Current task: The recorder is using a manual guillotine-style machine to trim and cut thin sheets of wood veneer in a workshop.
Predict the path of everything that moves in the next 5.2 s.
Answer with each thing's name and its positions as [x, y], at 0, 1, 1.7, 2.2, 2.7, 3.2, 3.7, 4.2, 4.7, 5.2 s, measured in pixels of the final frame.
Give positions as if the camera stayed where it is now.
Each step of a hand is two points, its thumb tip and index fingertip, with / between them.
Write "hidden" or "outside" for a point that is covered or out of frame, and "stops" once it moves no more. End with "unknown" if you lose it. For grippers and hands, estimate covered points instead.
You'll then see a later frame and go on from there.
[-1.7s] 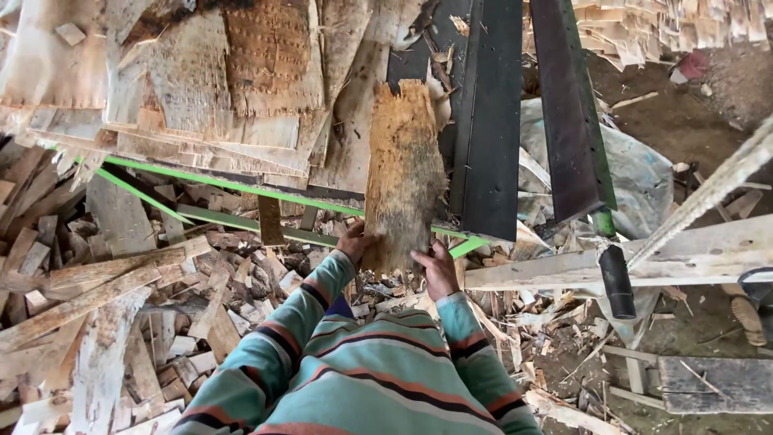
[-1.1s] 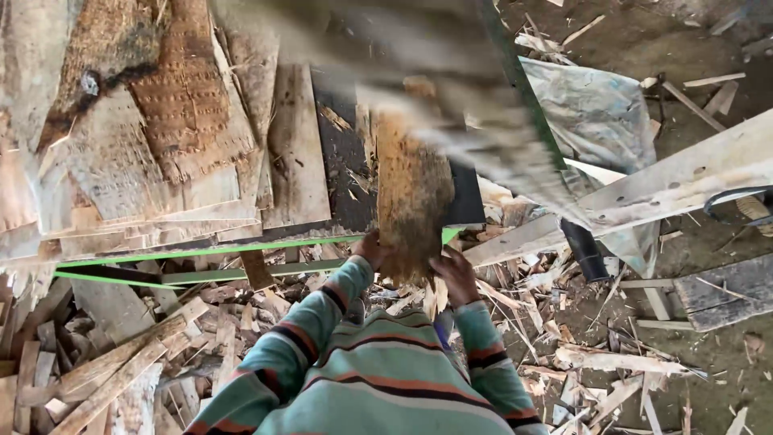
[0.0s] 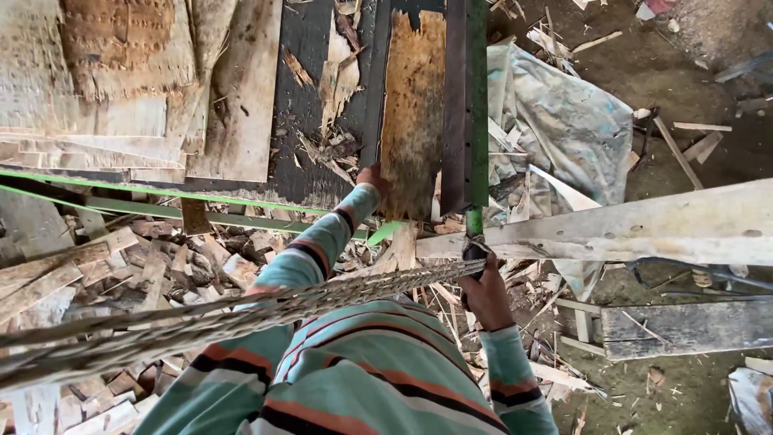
orange-brown veneer strip with gray stain: [413, 115] [404, 113] [380, 122] [385, 78] [403, 123] [407, 120] [409, 116] [372, 132] [310, 158] [336, 141]
guillotine blade arm with green lever: [465, 109] [461, 111] [469, 106] [476, 106] [475, 100] [471, 109] [448, 117] [452, 107] [462, 108] [480, 90]
left hand: [393, 180]/[382, 162] [381, 176]/[377, 162] [407, 208]/[387, 170] [373, 167]/[369, 152] [382, 181]/[369, 158] [390, 170]/[376, 149] [391, 168]/[375, 147] [330, 191]/[326, 166] [237, 148]/[260, 127] [249, 108]/[271, 96]
right hand: [460, 273]/[471, 257] [455, 275]/[455, 263] [478, 281]/[475, 280] [470, 285]/[464, 279] [467, 279]/[467, 273] [471, 279]/[484, 260] [424, 277]/[452, 260] [451, 277]/[465, 261] [467, 265]/[471, 250] [498, 247]/[509, 225]

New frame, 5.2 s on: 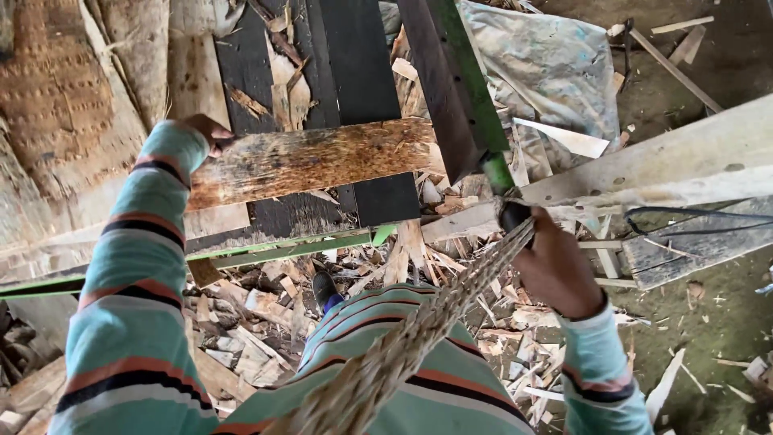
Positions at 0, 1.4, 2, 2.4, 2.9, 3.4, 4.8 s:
guillotine blade arm with green lever: [449, 82] [436, 99] [438, 98] [444, 99] [463, 89] [426, 96] hidden
left hand: [217, 155]/[235, 136] [278, 178]/[293, 182] [286, 157]/[264, 139] [283, 131]/[275, 127] [284, 143]/[276, 134] [286, 147]/[277, 141] outside
right hand: [512, 237]/[517, 210] [489, 270]/[491, 243] [485, 263]/[497, 236] [477, 259]/[492, 233] [514, 247]/[527, 225] [469, 265]/[484, 240] unknown

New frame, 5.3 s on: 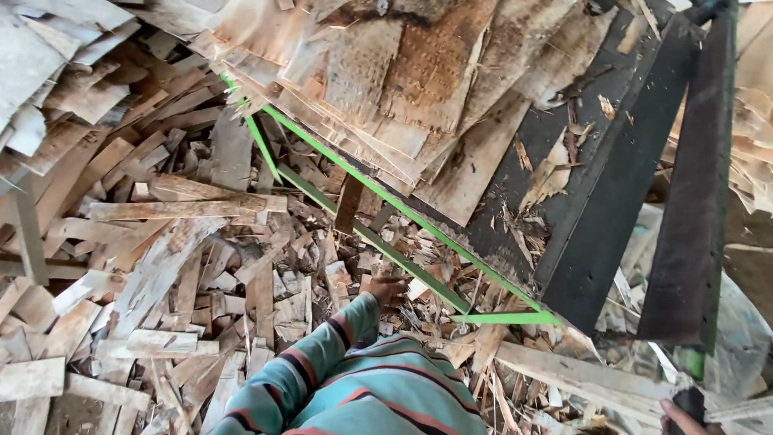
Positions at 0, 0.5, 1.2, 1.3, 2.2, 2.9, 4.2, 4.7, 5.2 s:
dark brown tapered veneer piece: [393, 7] [393, 7] [393, 7] [393, 7] [445, 21] [551, 165] [527, 304] [549, 275] [568, 252]
guillotine blade arm with green lever: [691, 193] [692, 196] [692, 160] [692, 160] [692, 160] [692, 160] [692, 160] [692, 160] [704, 273]
left hand: [404, 282]/[405, 278] [416, 304]/[417, 300] [391, 142]/[377, 124] [389, 114]/[371, 94] [409, 38]/[404, 36] [458, 213]/[470, 186] [509, 314]/[508, 315] [524, 313]/[530, 301] [567, 293]/[565, 288]
right hand: [672, 400]/[674, 401] [659, 386]/[657, 389] [654, 26]/[631, 41] outside/[631, 3] [508, 246]/[517, 238] [481, 192]/[481, 192] [547, 390]/[546, 375] outside outside

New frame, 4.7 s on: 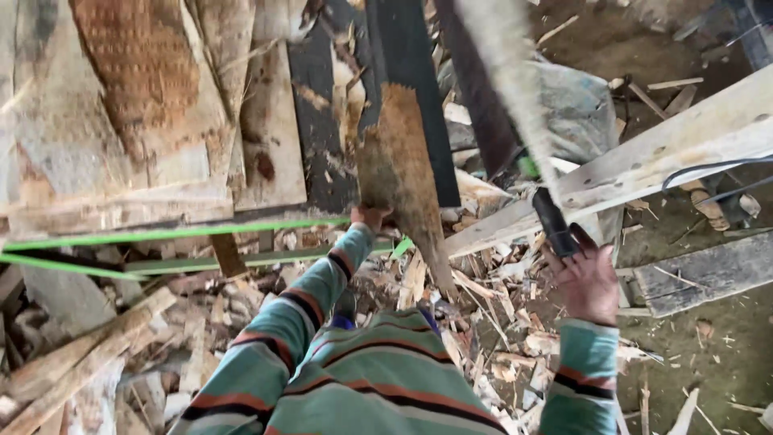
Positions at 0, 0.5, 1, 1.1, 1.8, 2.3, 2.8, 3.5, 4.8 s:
dark brown tapered veneer piece: [401, 169] [426, 122] [431, 100] [432, 101] [427, 92] [406, 51] [394, 45] [426, 83] [427, 88]
guillotine blade arm with green lever: [483, 85] [473, 84] [462, 97] [466, 97] [451, 121] [451, 102] [455, 89] [457, 94] [439, 119]
left hand: [385, 217]/[385, 204] [394, 177]/[393, 173] [401, 139]/[388, 146] [401, 137]/[389, 144] [395, 140]/[385, 143] [399, 131]/[363, 106] [387, 130]/[384, 130] [400, 149]/[389, 126] [405, 149]/[394, 131]
right hand: [597, 245]/[566, 227] [527, 206]/[527, 189] [523, 220]/[523, 196] [529, 216]/[528, 195] [490, 239]/[502, 216] [504, 218]/[509, 205] [521, 216]/[520, 199] [516, 205]/[519, 185] [473, 241]/[482, 226]

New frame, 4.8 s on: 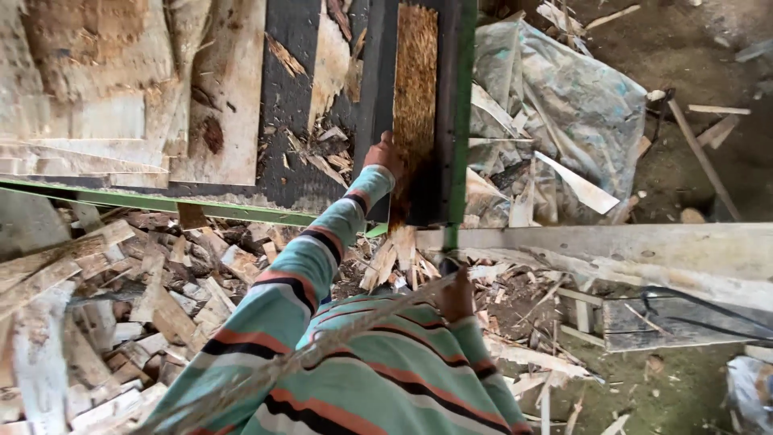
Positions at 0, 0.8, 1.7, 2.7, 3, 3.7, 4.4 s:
dark brown tapered veneer piece: [414, 109] [320, 113] [346, 137] [360, 178] [358, 158] [371, 147] [339, 156]
guillotine blade arm with green lever: [455, 111] [478, 108] [494, 104] [478, 112] [467, 113] [460, 120] [455, 108]
left hand: [393, 155]/[386, 131] [337, 129]/[342, 128] [369, 156]/[363, 153] [329, 182]/[335, 173] [325, 154]/[333, 143] [342, 131]/[346, 114] [310, 211]/[317, 204]
right hand: [442, 275]/[456, 261] [464, 280]/[484, 260] [495, 268]/[509, 257] [476, 285]/[481, 271] [471, 275]/[483, 249] [444, 279]/[465, 264] [447, 285]/[450, 273]

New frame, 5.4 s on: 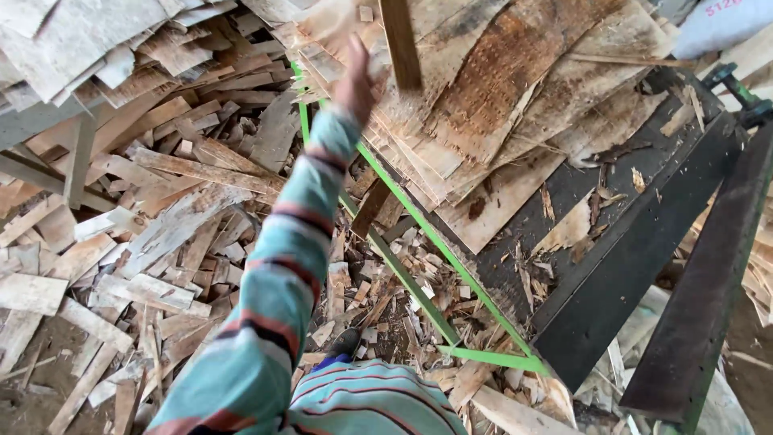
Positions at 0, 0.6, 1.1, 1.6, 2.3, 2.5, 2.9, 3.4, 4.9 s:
large pale split veneer sheet: [429, 54] [429, 54] [429, 54] [429, 54] [442, 54] [442, 77] [441, 101] [462, 109] [503, 175]
left hand: [362, 50]/[372, 55] [404, 319]/[407, 310] [363, 175]/[360, 172] [377, 152]/[372, 157] [414, 160]/[420, 165] [419, 214]/[422, 219] [356, 234]/[355, 240] [428, 202]/[426, 207] [409, 192]/[415, 189]

